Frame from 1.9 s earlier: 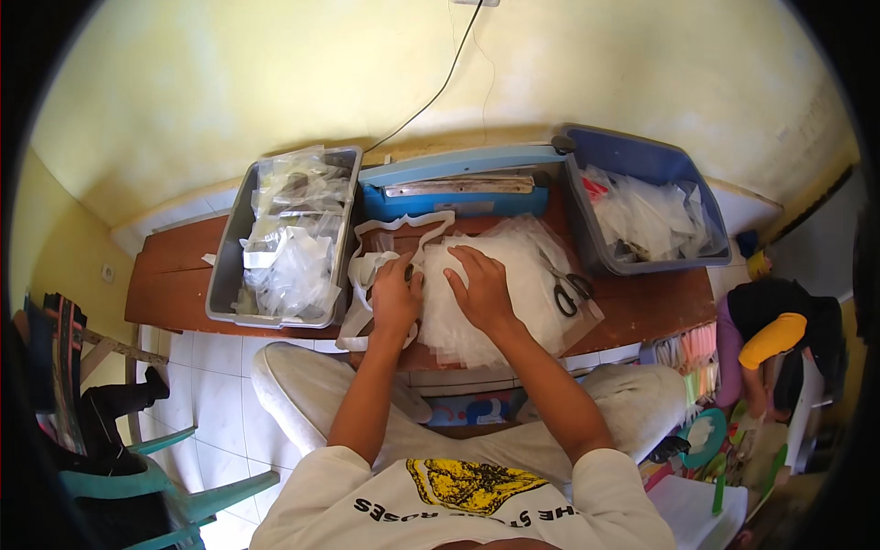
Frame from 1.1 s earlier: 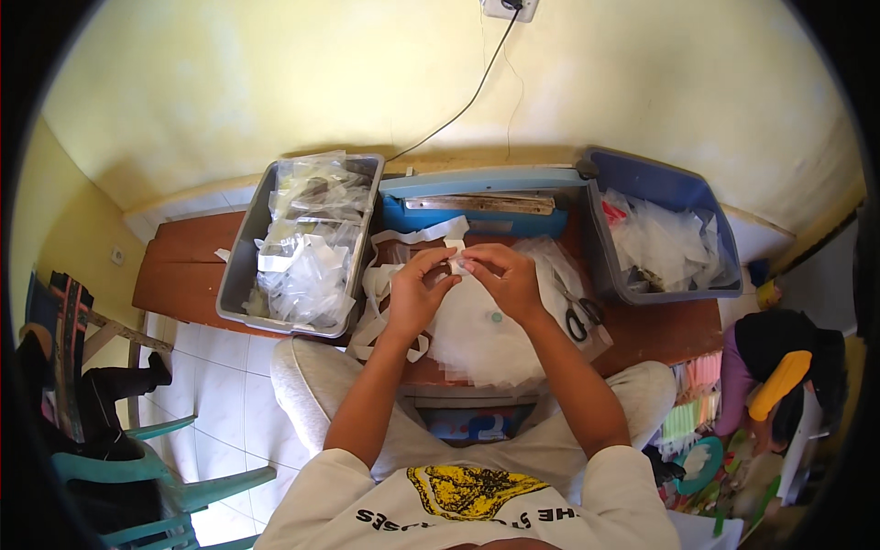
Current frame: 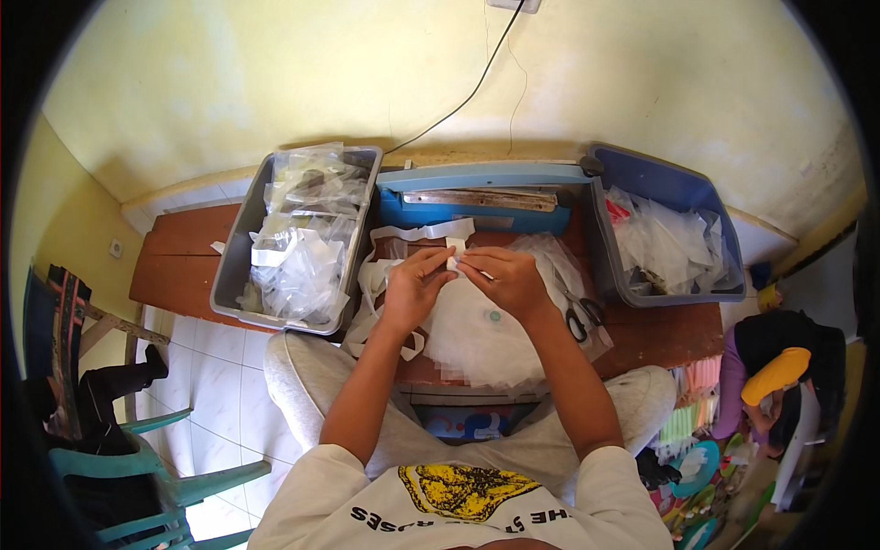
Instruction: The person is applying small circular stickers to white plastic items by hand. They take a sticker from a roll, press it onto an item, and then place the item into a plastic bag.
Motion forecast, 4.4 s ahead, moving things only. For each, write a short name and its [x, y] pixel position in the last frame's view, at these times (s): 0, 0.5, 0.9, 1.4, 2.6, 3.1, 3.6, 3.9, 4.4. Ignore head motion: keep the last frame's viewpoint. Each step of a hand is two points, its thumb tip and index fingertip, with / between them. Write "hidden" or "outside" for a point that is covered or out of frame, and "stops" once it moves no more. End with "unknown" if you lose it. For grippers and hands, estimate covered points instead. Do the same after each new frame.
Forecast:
white sticker roll with trailing backing strip: [452, 261] [452, 265] [453, 265] [453, 267] [454, 270] [453, 274] [426, 285] stops
left hand: [452, 276]/[453, 248] [453, 280]/[453, 252] [454, 278]/[454, 251] [451, 280]/[451, 254] [455, 285]/[455, 258] [451, 288]/[453, 262] [428, 295]/[427, 275] [469, 309]/[471, 288] [483, 330]/[484, 304]
right hand: [462, 269]/[465, 260] [461, 270]/[465, 264] [462, 271]/[465, 261] [458, 271]/[461, 265] [462, 272]/[465, 266] [473, 268]/[475, 263] [488, 282]/[492, 279] [500, 300]/[503, 296] [504, 319]/[506, 316]

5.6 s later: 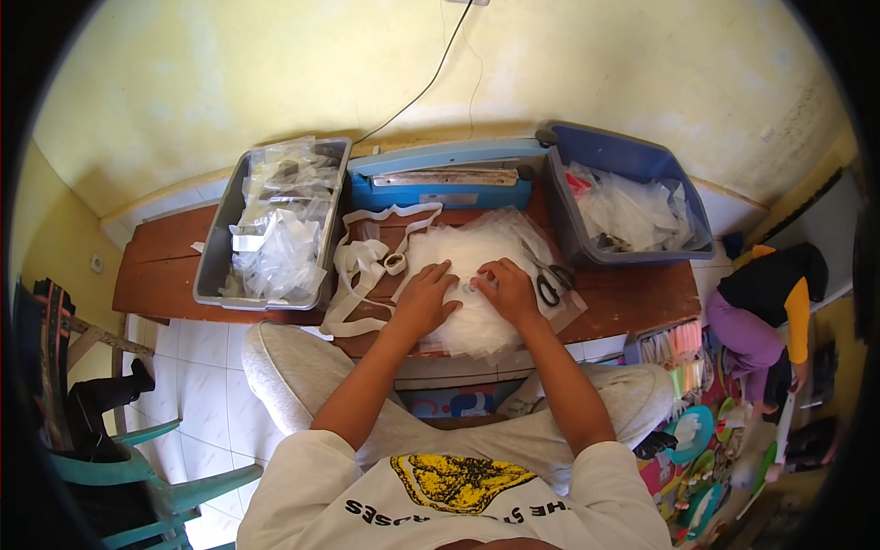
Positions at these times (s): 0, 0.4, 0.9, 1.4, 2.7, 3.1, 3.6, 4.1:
small round teal item: [470, 287] [468, 288] [466, 286] [463, 286] [465, 286] [462, 287] [486, 258] [605, 197]
left hand: [457, 306]/[455, 280] [455, 306]/[453, 280] [454, 306]/[451, 280] [452, 306]/[450, 273] [449, 305]/[450, 272] [449, 306]/[448, 272] [456, 292]/[457, 266] [567, 216]/[571, 196]
right hand: [474, 282]/[481, 271] [470, 291]/[478, 272] [467, 285]/[476, 270] [465, 285]/[479, 270] [464, 284]/[476, 269] [464, 291]/[474, 271] [480, 267]/[483, 256] [594, 196]/[603, 182]

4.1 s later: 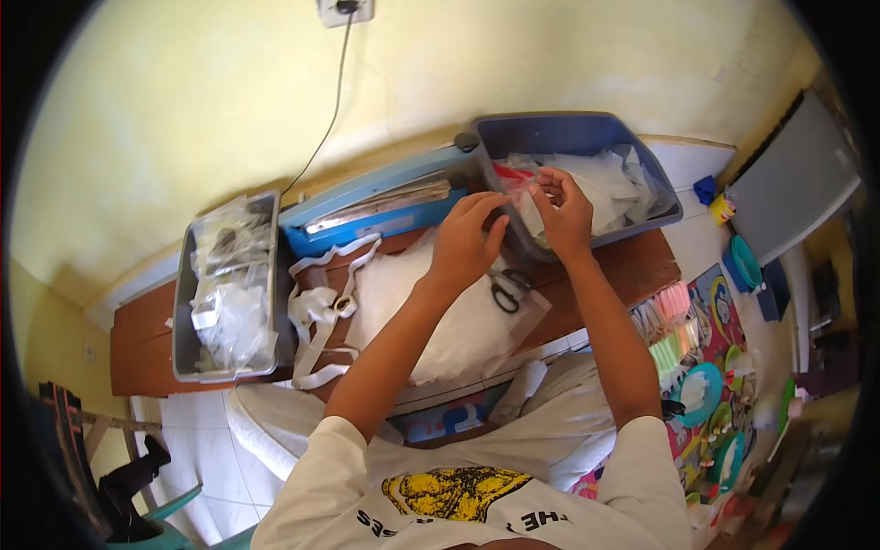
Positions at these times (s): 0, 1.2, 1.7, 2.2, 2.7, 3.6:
clear plastic bag with contents: [561, 220] [555, 226] [564, 217] [566, 198] [554, 200] [552, 201]
left hand: [503, 221]/[503, 199] [556, 198]/[559, 197] [553, 190]/[557, 188] [552, 171]/[562, 152] [543, 166]/[548, 160] [522, 160]/[528, 157]
right hand: [532, 190]/[540, 172] [578, 234]/[570, 222] [585, 194]/[577, 189] [579, 172]/[584, 164] [568, 174]/[576, 163] [580, 178]/[587, 165]

